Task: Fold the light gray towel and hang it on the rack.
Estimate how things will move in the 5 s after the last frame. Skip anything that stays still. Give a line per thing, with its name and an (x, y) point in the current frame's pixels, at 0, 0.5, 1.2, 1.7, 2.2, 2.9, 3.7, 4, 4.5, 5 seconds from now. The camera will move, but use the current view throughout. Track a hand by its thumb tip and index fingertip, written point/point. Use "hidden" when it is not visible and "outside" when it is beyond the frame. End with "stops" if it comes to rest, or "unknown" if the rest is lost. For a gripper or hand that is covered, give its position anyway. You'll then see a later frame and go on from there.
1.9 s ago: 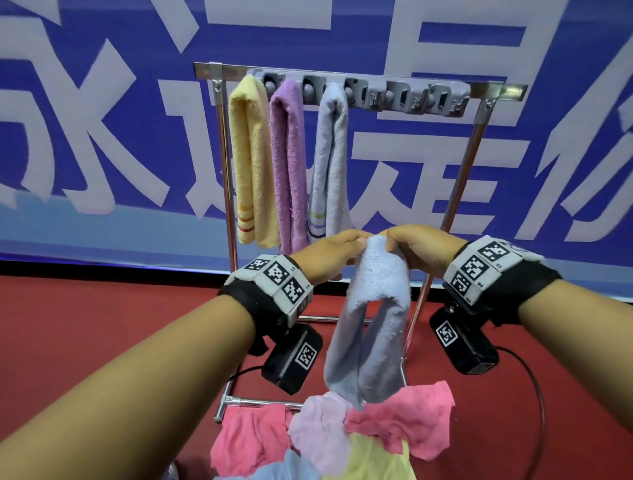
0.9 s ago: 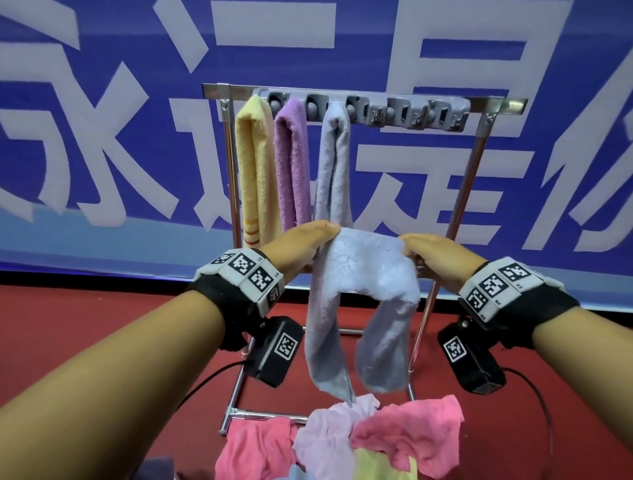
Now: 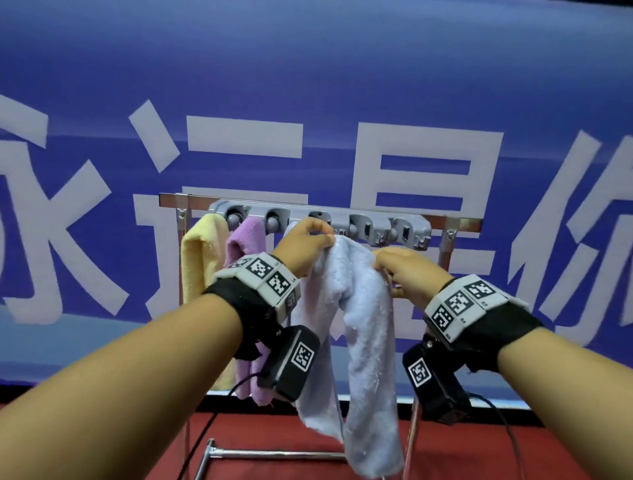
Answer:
light gray towel: (358, 317) (354, 285) (342, 302) (339, 317) (339, 312) (344, 306) (342, 309) (323, 411) stops
left hand: (334, 238)/(334, 234) (321, 212)/(330, 211) (322, 230)/(329, 234) (333, 267)/(329, 256) (328, 256)/(331, 251) (335, 278)/(333, 264) (333, 296)/(332, 296) (314, 327)/(314, 320) (280, 453)/(281, 437) outside
right hand: (374, 266)/(367, 263) (361, 219)/(357, 217) (357, 257)/(347, 258) (334, 290)/(341, 246) (354, 244)/(350, 222) (359, 272)/(346, 270) (341, 323)/(339, 314) (356, 347)/(358, 334) (345, 470)/(343, 450) outside

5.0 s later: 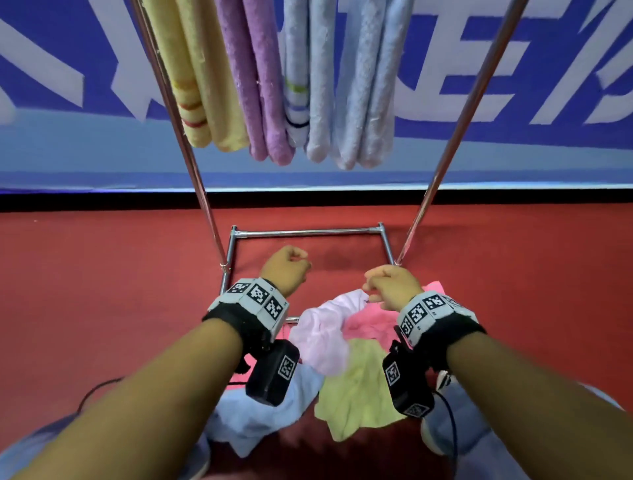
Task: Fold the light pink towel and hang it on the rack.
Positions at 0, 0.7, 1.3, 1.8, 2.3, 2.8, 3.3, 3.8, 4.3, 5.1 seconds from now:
light pink towel: (324, 332) (324, 332) (323, 326) (315, 299) (316, 296) (302, 286) (299, 279) (302, 270) (313, 287) (318, 303)
left hand: (307, 263)/(309, 257) (292, 325)/(292, 322) (324, 359)/(316, 346) (308, 280)/(311, 287) (293, 272)/(300, 269) (277, 238)/(283, 240) (245, 231)/(253, 237) (231, 234)/(241, 235) (293, 257)/(294, 261) (324, 288)/(329, 278)
right hand: (373, 284)/(365, 281) (350, 329)/(348, 330) (329, 358)/(330, 357) (330, 295)/(340, 296) (346, 266)/(332, 255) (326, 275)/(329, 273) (358, 267)/(361, 272) (374, 232)/(375, 228) (337, 272)/(334, 269) (316, 280)/(322, 270)

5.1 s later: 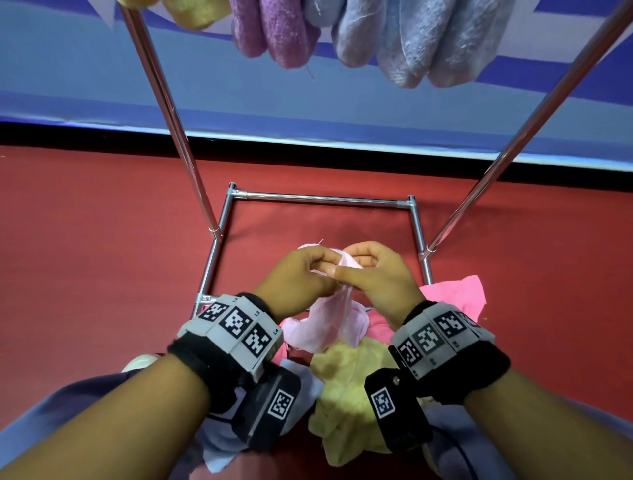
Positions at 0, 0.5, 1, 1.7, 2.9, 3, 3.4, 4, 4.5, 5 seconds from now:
light pink towel: (331, 312) (338, 297) (347, 279) (348, 283) hidden hidden hidden outside outside hidden
left hand: (342, 287)/(352, 271) (317, 287)/(329, 263) (302, 225)/(291, 240) (275, 179)/(260, 177) unknown
right hand: (329, 270)/(340, 256) (359, 266)/(348, 259) (401, 246)/(393, 234) (442, 192)/(446, 195) unknown

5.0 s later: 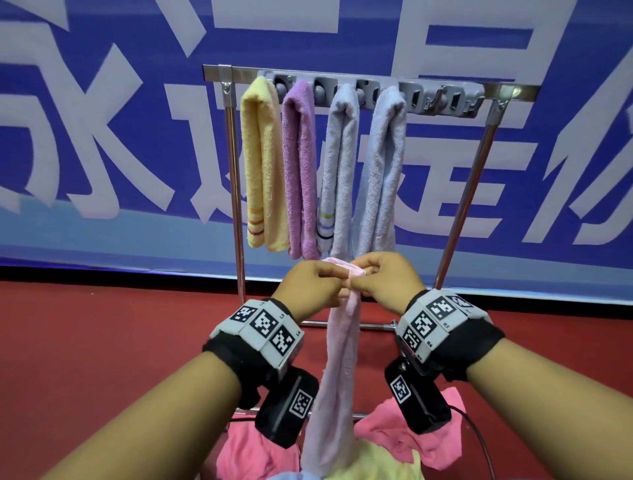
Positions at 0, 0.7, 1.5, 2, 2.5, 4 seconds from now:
light pink towel: (338, 371) (355, 352) (342, 332) (350, 328) (347, 336) (338, 321)
left hand: (341, 290)/(360, 281) (344, 266)/(334, 265) (338, 258)/(351, 258) (333, 218)/(350, 238) (335, 287)/(345, 302) (324, 226)/(331, 228)
right hand: (345, 284)/(346, 274) (371, 267)/(369, 258) (373, 236)/(367, 228) (363, 286)/(353, 288) (364, 249)/(353, 250) (363, 270)/(374, 277)

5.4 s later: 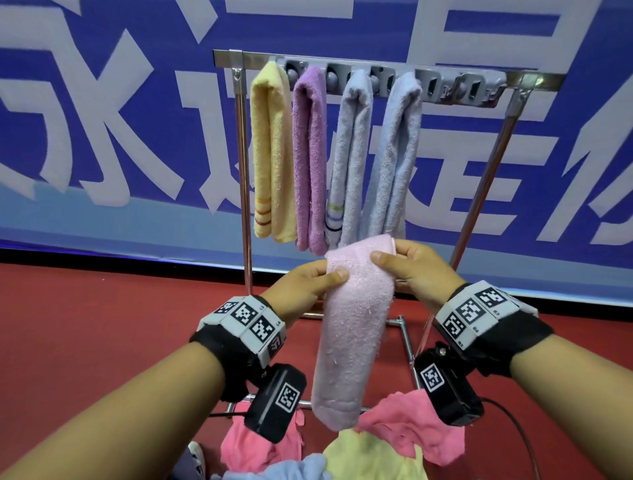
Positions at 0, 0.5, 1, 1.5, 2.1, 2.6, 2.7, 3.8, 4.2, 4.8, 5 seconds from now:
light pink towel: (352, 327) (353, 338) (353, 328) (356, 327) (408, 305) (396, 311) (395, 307) (425, 244) (476, 171) (465, 135) (456, 133)
left hand: (345, 274)/(357, 276) (342, 245)/(352, 251) (344, 268)/(347, 255) (349, 257)/(352, 267) (369, 233)/(381, 226) (377, 249)/(386, 254) (375, 247)/(379, 260) (414, 190)/(416, 207) (438, 144)/(453, 141) (450, 43)/(459, 39) (436, 50)/(449, 48)
right hand: (371, 254)/(364, 244) (370, 288)/(362, 282) (362, 263)/(353, 253) (382, 254)/(374, 249) (403, 237)/(398, 238) (403, 249)/(402, 249) (403, 249)/(403, 249) (449, 211)/(451, 218) (505, 142)/(493, 143) (492, 63)/(487, 66) (484, 69)/(477, 72)

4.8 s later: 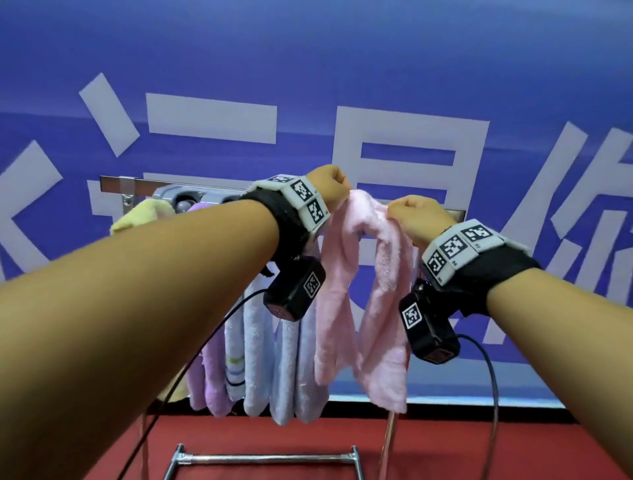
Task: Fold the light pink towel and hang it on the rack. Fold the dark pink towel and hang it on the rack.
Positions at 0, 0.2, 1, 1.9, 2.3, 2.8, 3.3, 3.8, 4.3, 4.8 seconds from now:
light pink towel: (368, 287) (362, 280) (356, 310) (355, 305) (362, 314) (358, 301) (355, 303) stops
left hand: (342, 190)/(350, 188) (333, 193)/(344, 193) (336, 228)/(340, 224) (353, 293)/(336, 279) (338, 304)/(336, 299) (346, 321)/(339, 318) (335, 324)/(331, 326) (307, 350)/(309, 359) outside outside
right hand: (388, 210)/(383, 213) (383, 212)/(376, 216) (377, 234)/(370, 245) (367, 278)/(358, 286) (378, 277)/(375, 288) (358, 317)/(358, 315) (366, 329)/(368, 334) (347, 373)/(353, 398) outside outside

